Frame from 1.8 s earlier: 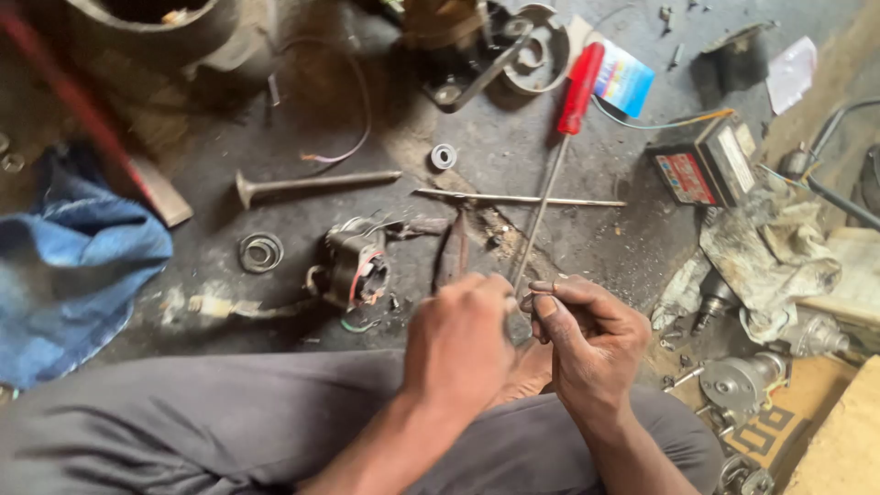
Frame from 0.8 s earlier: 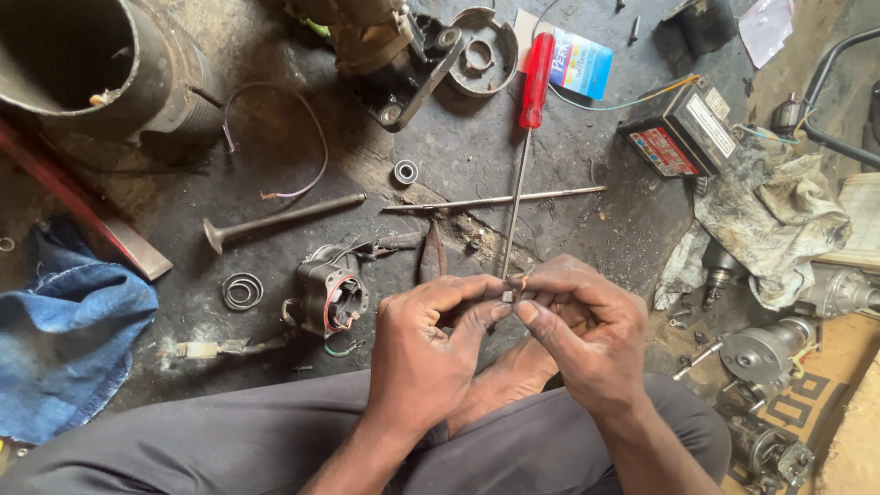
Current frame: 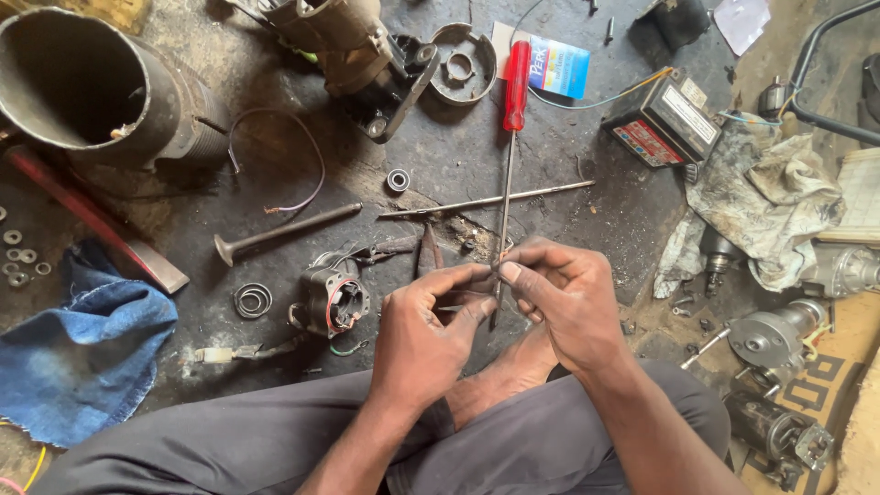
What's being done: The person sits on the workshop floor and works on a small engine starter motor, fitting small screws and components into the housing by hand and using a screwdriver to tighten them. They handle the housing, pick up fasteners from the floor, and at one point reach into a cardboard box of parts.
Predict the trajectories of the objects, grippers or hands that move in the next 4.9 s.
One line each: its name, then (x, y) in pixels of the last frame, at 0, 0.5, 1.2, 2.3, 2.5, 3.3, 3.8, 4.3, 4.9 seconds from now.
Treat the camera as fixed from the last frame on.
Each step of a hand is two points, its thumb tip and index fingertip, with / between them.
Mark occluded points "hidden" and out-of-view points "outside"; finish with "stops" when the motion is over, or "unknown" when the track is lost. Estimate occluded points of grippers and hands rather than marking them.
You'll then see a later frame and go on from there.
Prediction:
small carbon brush with copper lead: (498, 274) (486, 278) (452, 269) (441, 271) hidden hidden hidden hidden hidden
left hand: (487, 304)/(482, 270) (481, 292)/(480, 278) (434, 295)/(429, 240) (433, 273)/(446, 234) (436, 271)/(445, 233) (433, 275)/(446, 231) (436, 269)/(443, 224) (437, 270)/(447, 225) (442, 271)/(451, 228)
right hand: (508, 270)/(506, 268) (500, 278)/(492, 270) (440, 260)/(441, 247) (433, 259)/(419, 251) (437, 266)/(421, 253) (417, 271)/(408, 253) (416, 275)/(400, 252) (423, 280)/(405, 259) (432, 250)/(410, 230)

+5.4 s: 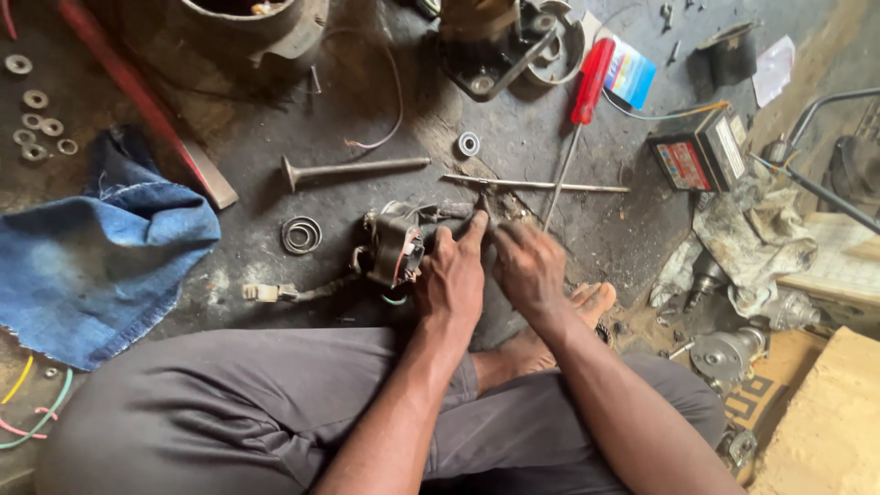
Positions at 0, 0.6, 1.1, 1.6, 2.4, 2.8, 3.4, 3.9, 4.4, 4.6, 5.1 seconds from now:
right hand: (481, 224)/(471, 200) (477, 228)/(468, 204) (481, 247)/(464, 224) (499, 219)/(494, 214) (485, 214)/(466, 194) (479, 221)/(468, 197) (482, 231)/(467, 206) (485, 225)/(475, 201) (484, 237)/(474, 214) (491, 234)/(474, 205) (487, 229)/(475, 209)

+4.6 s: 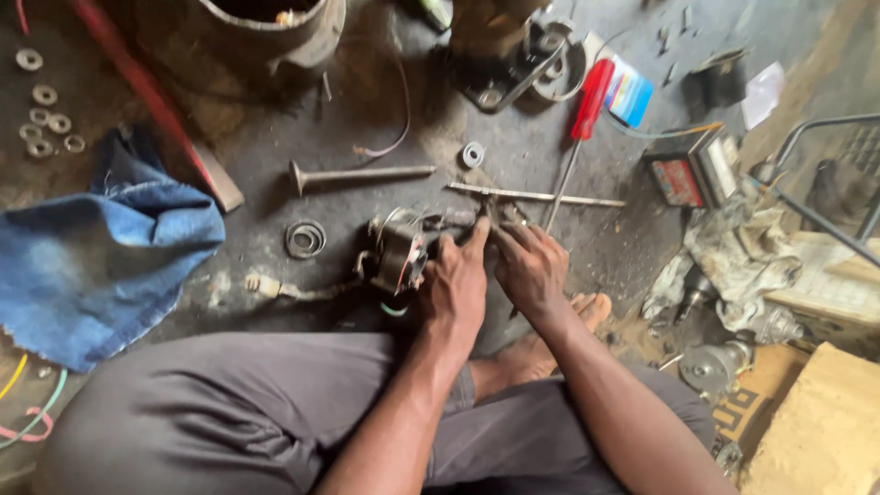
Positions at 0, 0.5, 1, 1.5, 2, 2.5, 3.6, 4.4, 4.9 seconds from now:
small carbon brush with copper lead: hidden hidden hidden hidden (547, 268) (544, 295) (493, 280) (483, 296) (502, 320)
starter motor housing with red seal and wire: (397, 254) (397, 254) (397, 254) (397, 254) (397, 254) (397, 254) (380, 250) (485, 299) (502, 310)
left hand: (470, 252)/(486, 210) (468, 251)/(487, 207) (471, 256)/(486, 209) (466, 247)/(484, 204) (452, 259)/(467, 216) (533, 304)/(544, 290) (374, 291)/(386, 202) (487, 344)/(478, 259) (480, 335)/(481, 285)
right hand: (491, 243)/(475, 214) (487, 238)/(476, 217) (489, 238)/(478, 216) (511, 244)/(509, 229) (551, 278)/(545, 273) (553, 301)/(562, 291) (501, 287)/(491, 283) (488, 305)/(498, 288) (503, 320)/(519, 318)

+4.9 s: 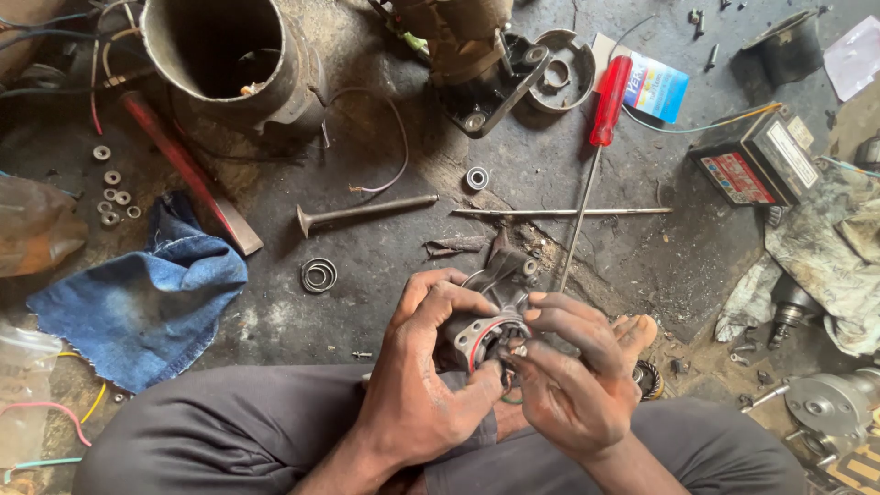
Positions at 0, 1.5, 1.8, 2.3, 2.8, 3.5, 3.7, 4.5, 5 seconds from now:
small carbon brush with copper lead: (514, 348) (490, 339) (487, 329) (487, 337) (490, 341) (495, 336) (500, 335) (507, 352) (498, 352)
right hand: (519, 348)/(530, 346) (506, 355)/(504, 335) (496, 359)/(506, 323) (492, 353)/(508, 322) (492, 354)/(501, 333) (499, 352)/(511, 337) (501, 344)/(515, 326) (522, 354)/(511, 339) (525, 340)/(519, 326)

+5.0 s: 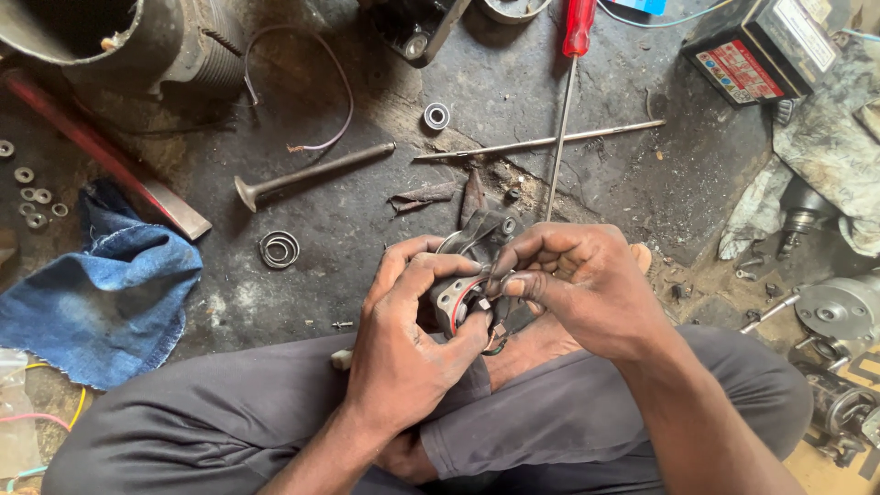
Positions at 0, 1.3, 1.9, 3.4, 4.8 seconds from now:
small carbon brush with copper lead: (485, 301) (487, 300) (510, 318) (488, 305) (489, 299)
left hand: (477, 318)/(464, 268) (466, 314)/(461, 270) (477, 320)/(470, 270) (485, 323)/(484, 273) (484, 311)/(474, 277)
right hand: (513, 286)/(505, 271) (506, 302)/(501, 281) (511, 324)/(500, 304) (527, 306)/(516, 288) (505, 324)/(509, 311)

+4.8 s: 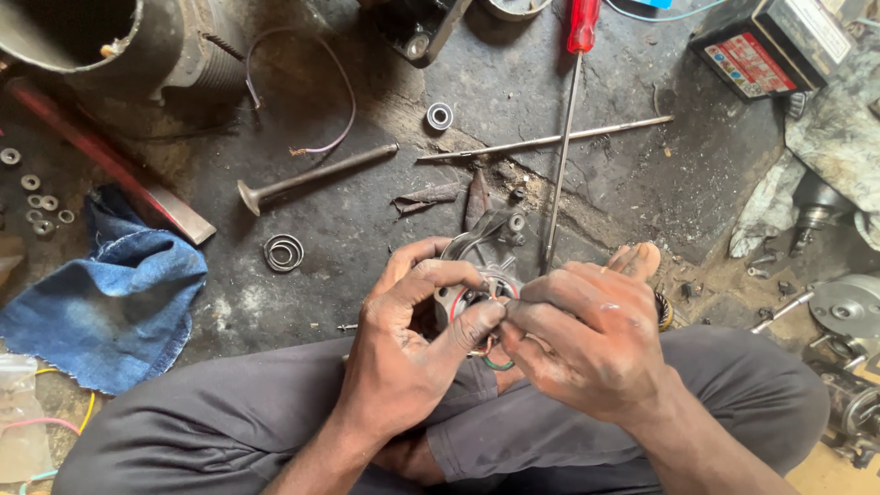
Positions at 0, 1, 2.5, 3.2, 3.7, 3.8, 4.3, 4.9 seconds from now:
small carbon brush with copper lead: (495, 301) (496, 285) (485, 281) (466, 294) (467, 305) (470, 300) (474, 301) (487, 312)
left hand: (490, 313)/(479, 279) (475, 324)/(477, 271) (477, 324)/(478, 263) (456, 311)/(464, 278) (453, 318)/(463, 283) (453, 316)/(465, 281) (452, 325)/(468, 274) (466, 326)/(477, 274)
right hand: (512, 325)/(516, 313) (503, 315)/(509, 298) (500, 303)/(505, 288) (488, 320)/(491, 316) (485, 318)/(499, 276) (480, 321)/(492, 279) (485, 325)/(493, 294) (500, 333)/(493, 304)

